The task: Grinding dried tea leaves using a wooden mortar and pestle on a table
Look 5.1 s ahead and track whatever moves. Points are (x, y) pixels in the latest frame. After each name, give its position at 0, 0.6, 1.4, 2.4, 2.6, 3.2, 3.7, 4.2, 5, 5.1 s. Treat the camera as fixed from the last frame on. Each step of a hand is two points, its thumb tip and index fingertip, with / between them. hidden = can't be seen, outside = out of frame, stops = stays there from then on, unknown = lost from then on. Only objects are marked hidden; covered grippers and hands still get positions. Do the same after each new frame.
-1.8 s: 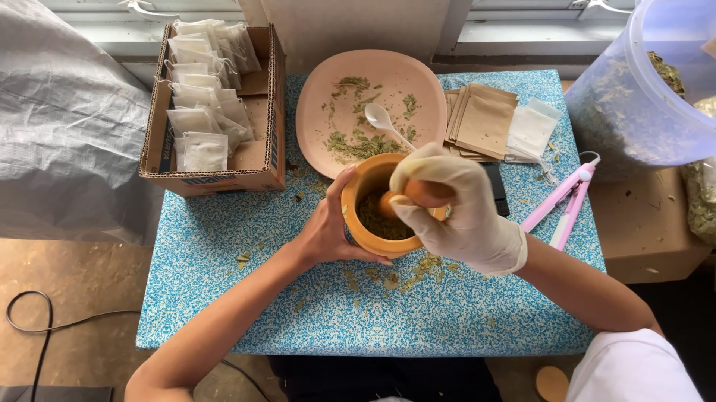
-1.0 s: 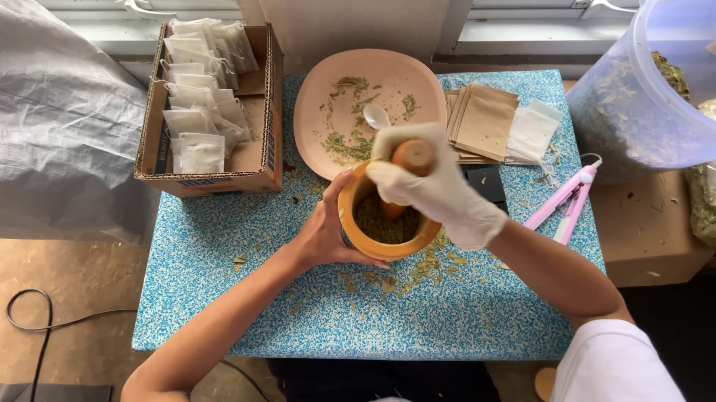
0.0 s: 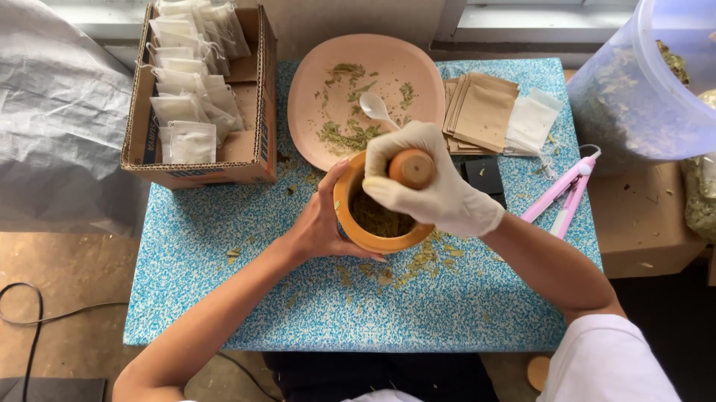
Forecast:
wooden pestle: (408, 174) (407, 168) (399, 180) (406, 181) (405, 189) (410, 188) (410, 191) (405, 191) (430, 179) (425, 179)
right hand: (359, 189)/(379, 200) (361, 183)/(377, 190) (354, 192)/(373, 209) (362, 188)/(385, 206) (366, 203)/(374, 213) (356, 205)/(380, 210) (355, 198)/(372, 206) (352, 202)/(375, 207) (386, 199)/(413, 202) (369, 192)/(397, 197)

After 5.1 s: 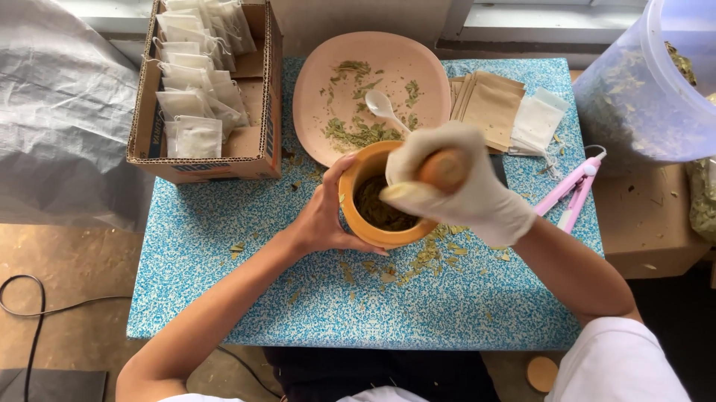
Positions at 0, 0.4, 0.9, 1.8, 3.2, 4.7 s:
wooden pestle: (433, 175) (419, 183) (429, 175) (449, 168) (434, 185) (429, 177)
right hand: (376, 188)/(404, 194) (365, 192)/(387, 195) (379, 192)/(404, 195) (386, 176)/(409, 184) (376, 211)/(405, 213) (395, 208)/(419, 199)

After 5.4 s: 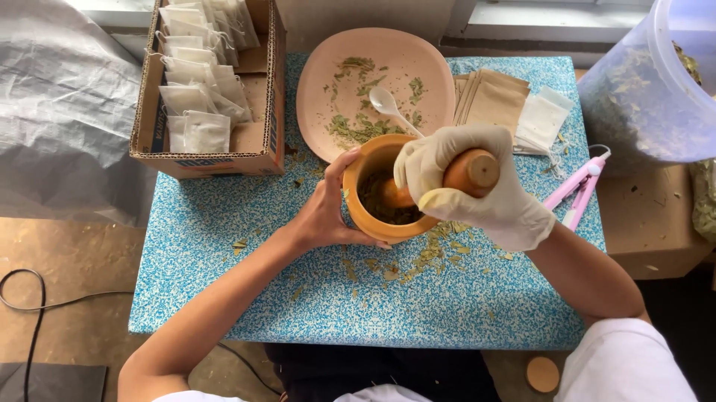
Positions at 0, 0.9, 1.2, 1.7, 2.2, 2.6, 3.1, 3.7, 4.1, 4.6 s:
wooden pestle: (446, 179) (438, 187) (433, 184) (426, 198) (430, 195) (444, 187) (424, 191) (428, 184) (428, 189) (435, 185)
right hand: (408, 210)/(433, 203) (385, 218)/(416, 211) (377, 207)/(411, 204) (371, 225)/(408, 222) (379, 241)/(410, 218) (406, 228)/(437, 214) (370, 214)/(404, 214) (376, 204)/(407, 211) (367, 213)/(399, 213) (382, 198)/(411, 201)

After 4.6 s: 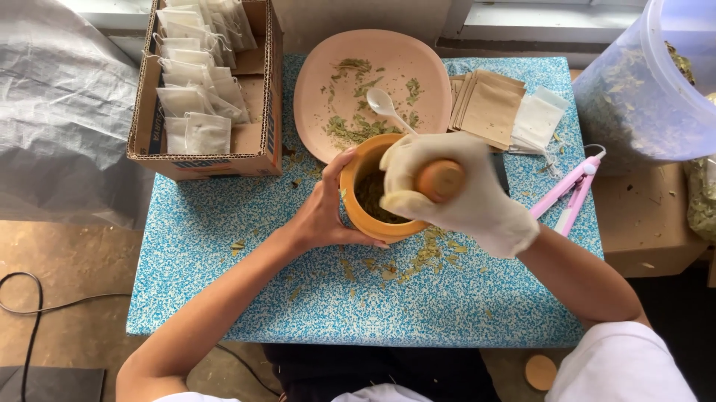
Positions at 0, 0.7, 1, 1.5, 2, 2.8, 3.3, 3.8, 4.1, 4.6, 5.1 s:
wooden pestle: (431, 182) (421, 172) (435, 174) (432, 169) (427, 169) (432, 175) (437, 177) (445, 172) (434, 181) (434, 180) (448, 179)
right hand: (378, 195)/(408, 198) (382, 179)/(396, 189) (397, 185)/(422, 198) (401, 172)/(423, 191) (394, 172)/(409, 190) (390, 187)/(415, 202) (395, 191)/(421, 200) (400, 189)/(420, 200) (385, 201)/(406, 211) (390, 194)/(412, 205) (399, 200)/(422, 209)

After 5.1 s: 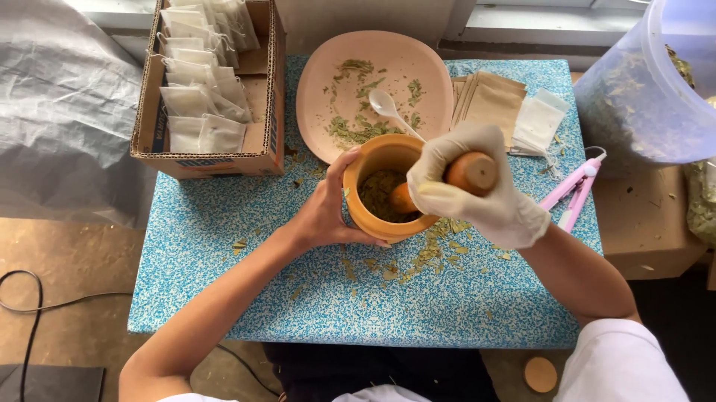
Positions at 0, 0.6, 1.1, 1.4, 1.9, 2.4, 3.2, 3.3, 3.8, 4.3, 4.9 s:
wooden pestle: (452, 180) (441, 190) (416, 214) (414, 210) (436, 212) (423, 195) (440, 203) (436, 206) (439, 201) (432, 203) (448, 198)
right hand: (403, 201)/(425, 210) (393, 202)/(412, 215) (370, 221)/(393, 234) (365, 217)/(392, 231) (376, 235)/(422, 246) (368, 208)/(398, 217) (396, 238)/(427, 237) (387, 239)/(420, 241) (398, 238)/(427, 238) (382, 235)/(408, 233) (397, 236)/(421, 236)

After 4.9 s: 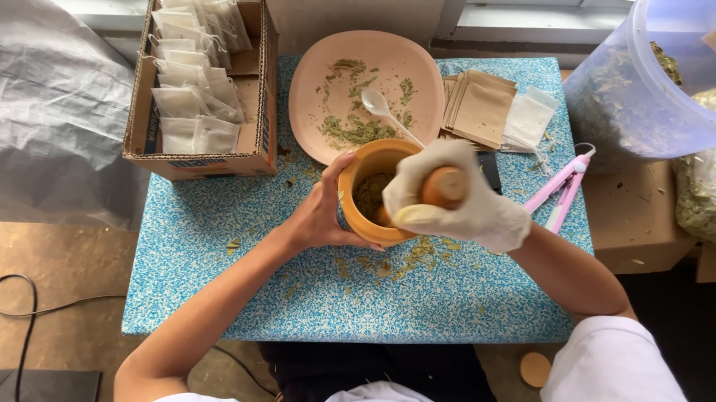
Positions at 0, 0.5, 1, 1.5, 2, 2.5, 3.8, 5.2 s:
wooden pestle: (432, 194) (421, 190) (439, 186) (430, 189) (429, 186) (430, 211) (437, 188) (411, 207)
right hand: (382, 232)/(407, 232) (377, 207)/(402, 216) (397, 208)/(419, 221) (385, 203)/(405, 214) (385, 192)/(402, 205) (382, 220)/(404, 234) (391, 211)/(419, 215) (356, 229)/(387, 233)

